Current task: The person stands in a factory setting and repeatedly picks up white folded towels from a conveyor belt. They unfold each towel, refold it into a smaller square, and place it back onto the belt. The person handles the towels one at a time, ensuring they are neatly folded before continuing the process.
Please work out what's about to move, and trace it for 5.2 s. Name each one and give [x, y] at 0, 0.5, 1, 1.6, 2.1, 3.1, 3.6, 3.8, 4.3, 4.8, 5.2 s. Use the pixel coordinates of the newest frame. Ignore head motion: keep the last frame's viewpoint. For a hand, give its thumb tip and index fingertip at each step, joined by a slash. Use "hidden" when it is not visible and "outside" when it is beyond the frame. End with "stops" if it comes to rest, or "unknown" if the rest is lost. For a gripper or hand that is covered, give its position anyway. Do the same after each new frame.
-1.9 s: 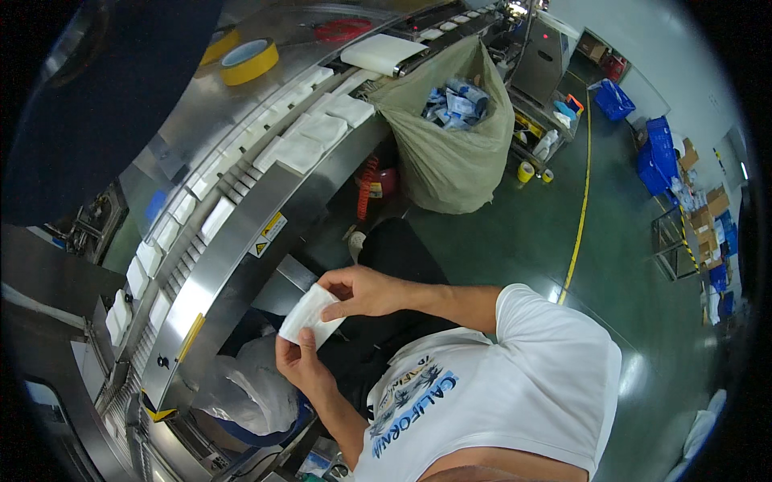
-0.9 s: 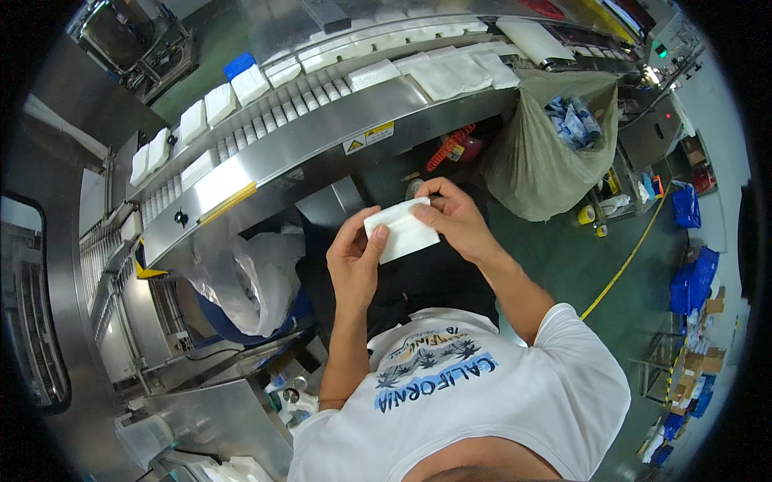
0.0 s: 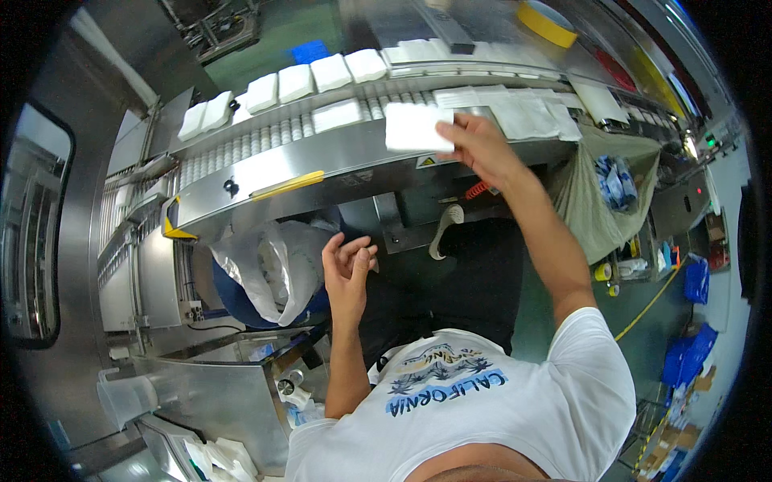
white folded towel: [419, 128] [437, 101] [399, 42] [366, 57] hidden hidden hidden hidden hidden hidden hidden
white folded towel: hidden hidden hidden hidden [205, 462] [198, 452] [202, 433] [295, 365] [466, 277] [470, 275] [472, 266]
left hand: [363, 251]/[345, 235] [353, 293]/[337, 286] [366, 291]/[353, 283] [360, 292]/[347, 284] [395, 343]/[380, 326] [361, 383]/[339, 365] [312, 388]/[294, 357] [281, 389]/[272, 323] [443, 282]/[414, 237] [445, 283]/[411, 232] [442, 268]/[411, 225]
right hand: [439, 125]/[433, 130] [450, 107]/[447, 106] [385, 46]/[389, 45] [406, 136]/[398, 129] [271, 351]/[260, 343] [191, 436]/[177, 415] [199, 404]/[179, 384] [298, 345]/[276, 316] [469, 291]/[467, 250] [469, 292]/[474, 258] [466, 280]/[472, 250]

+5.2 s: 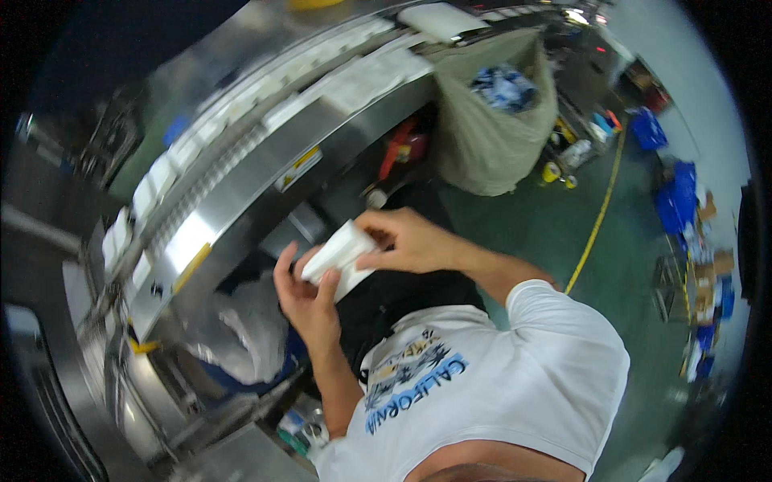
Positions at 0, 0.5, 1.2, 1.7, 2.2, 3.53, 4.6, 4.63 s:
white folded towel: [341, 259] [339, 258] [333, 264] [340, 268] [328, 268] [169, 153] hidden hidden
left hand: [336, 269]/[292, 247] [325, 268]/[296, 248] [338, 268]/[291, 251] [330, 264]/[302, 253] [337, 276]/[305, 260] [323, 323]/[305, 309] [252, 434]/[244, 434] [249, 432]/[242, 432]
right hand: [362, 269]/[356, 238] [361, 268]/[363, 247] [342, 236]/[344, 233] [351, 244]/[348, 243] [343, 255]/[344, 251] [235, 205]/[230, 197] [130, 299]/[125, 304] [129, 294]/[123, 299]

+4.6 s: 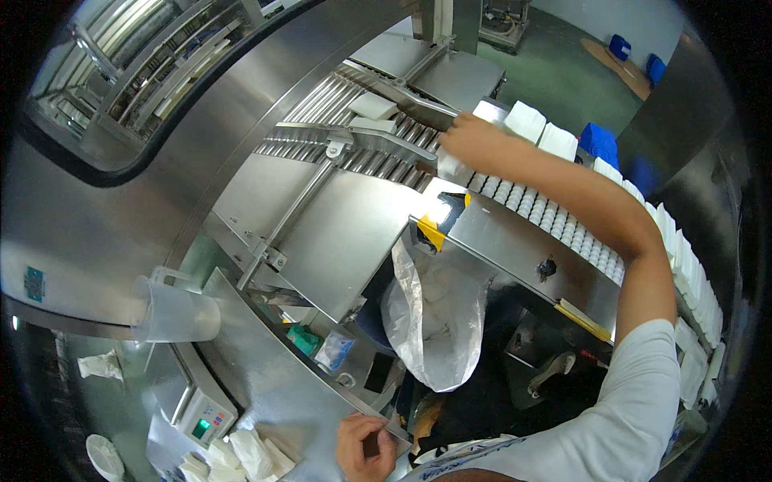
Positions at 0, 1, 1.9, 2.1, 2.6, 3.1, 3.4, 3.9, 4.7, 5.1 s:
white folded towel: hidden [348, 102] [353, 102] [363, 92] [365, 103] [547, 102] [560, 391] [711, 337] [694, 424] [638, 437]
left hand: [384, 428]/[381, 421] [382, 435]/[374, 428] [387, 430]/[383, 426] [387, 426]/[380, 425] [388, 427]/[381, 425] [371, 311]/[368, 295] [400, 120]/[383, 110] [427, 132]/[404, 110] [662, 393]/[693, 362] [626, 462]/[645, 423]
right hand: [455, 149]/[444, 139] [366, 91]/[363, 89] [375, 113]/[370, 103] [377, 107]/[380, 97] [384, 110]/[383, 99] [553, 122]/[561, 97] [564, 385]/[592, 343] [693, 341]/[701, 335] [689, 431]/[694, 422] [620, 455]/[651, 432]

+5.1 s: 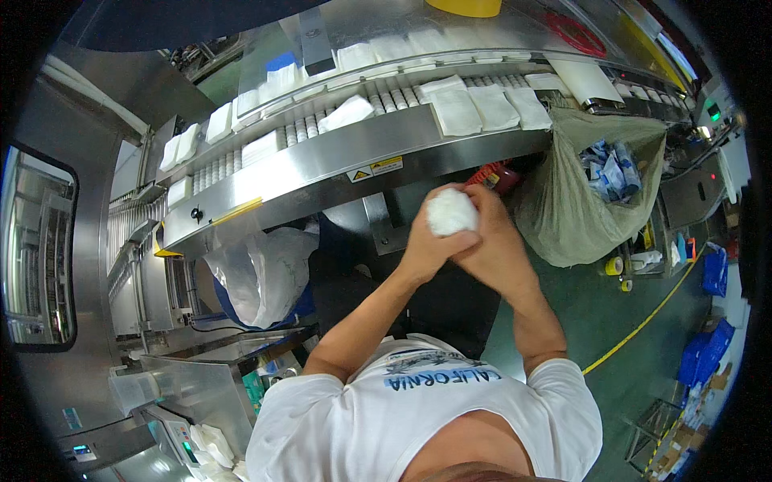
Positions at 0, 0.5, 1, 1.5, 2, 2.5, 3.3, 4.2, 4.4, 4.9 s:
white folded towel: [452, 212] [412, 281] [400, 301] [396, 297] [419, 243] [440, 236] [453, 259] [440, 267] [436, 271] [438, 263]
white crumpled towel: hidden hidden hidden hidden hidden [407, 263] [408, 271] [400, 283] [394, 281] [388, 274]
white folded towel: [456, 111] [453, 108] [421, 81] [419, 100] hidden hidden hidden hidden hidden hidden
left hand: [476, 246]/[460, 191] [390, 286]/[420, 257] [390, 310]/[422, 280] [384, 302]/[405, 271] [417, 245]/[417, 223] [426, 272]/[417, 229] [437, 274]/[415, 239] [414, 273]/[417, 247] [413, 275]/[407, 248] [413, 264]/[404, 245]
right hand: [449, 248]/[463, 192] [455, 139]/[447, 105] [427, 68]/[430, 69] [415, 123]/[418, 112] [417, 287]/[432, 228] [452, 252]/[456, 221] [455, 273]/[465, 242] [450, 282]/[459, 252] [449, 268]/[454, 250] [451, 251]/[452, 246]

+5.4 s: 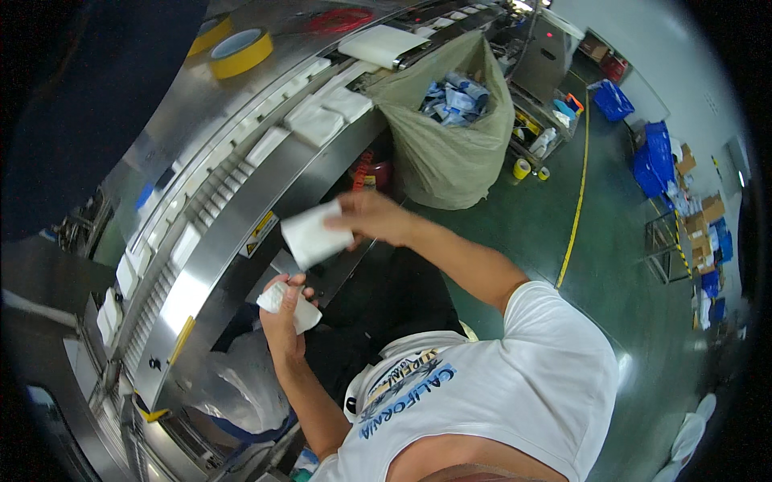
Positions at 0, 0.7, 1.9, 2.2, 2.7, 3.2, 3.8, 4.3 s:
white folded towel: [316, 234] [290, 147] [296, 143] stops
white crumpled towel: [289, 307] [302, 311] [300, 324] [322, 367] [303, 414] [303, 353] [309, 226] [472, 186]
small white towel scrap: hidden hidden [313, 272] [302, 298] hidden hidden hidden hidden
left hand: [294, 287]/[290, 276] [286, 300]/[289, 273] [269, 322]/[268, 281] [299, 372]/[290, 334] [285, 420]/[266, 394] [321, 368]/[291, 338] [334, 252]/[317, 234] [484, 194]/[466, 183]
right hand: [327, 222]/[326, 222] [304, 155]/[313, 153] [328, 276]/[312, 258] [307, 297]/[299, 292] [284, 401]/[274, 391] [316, 362]/[289, 342] [331, 247]/[324, 216] [507, 56]/[506, 57]

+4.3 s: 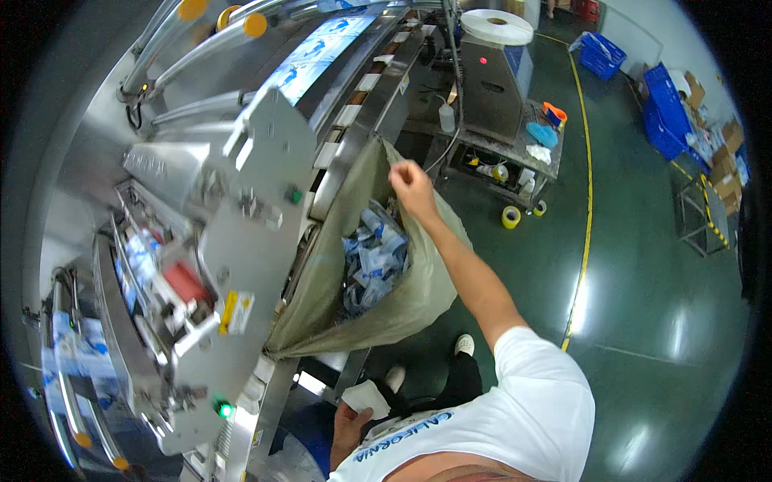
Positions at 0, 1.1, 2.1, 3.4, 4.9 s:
white crumpled towel: [365, 400] [487, 245] [338, 460] [303, 472] [311, 478]
white folded towel: hidden [376, 49] [309, 448] [307, 464] [241, 417]
left hand: [372, 410]/[363, 393] [497, 246]/[471, 244] [342, 460]/[319, 449] [312, 474]/[302, 463] [315, 479]/[308, 473]
right hand: [390, 177]/[391, 175] [379, 49]/[383, 46] [283, 440]/[305, 436] [312, 466]/[305, 457] [241, 419]/[242, 406]

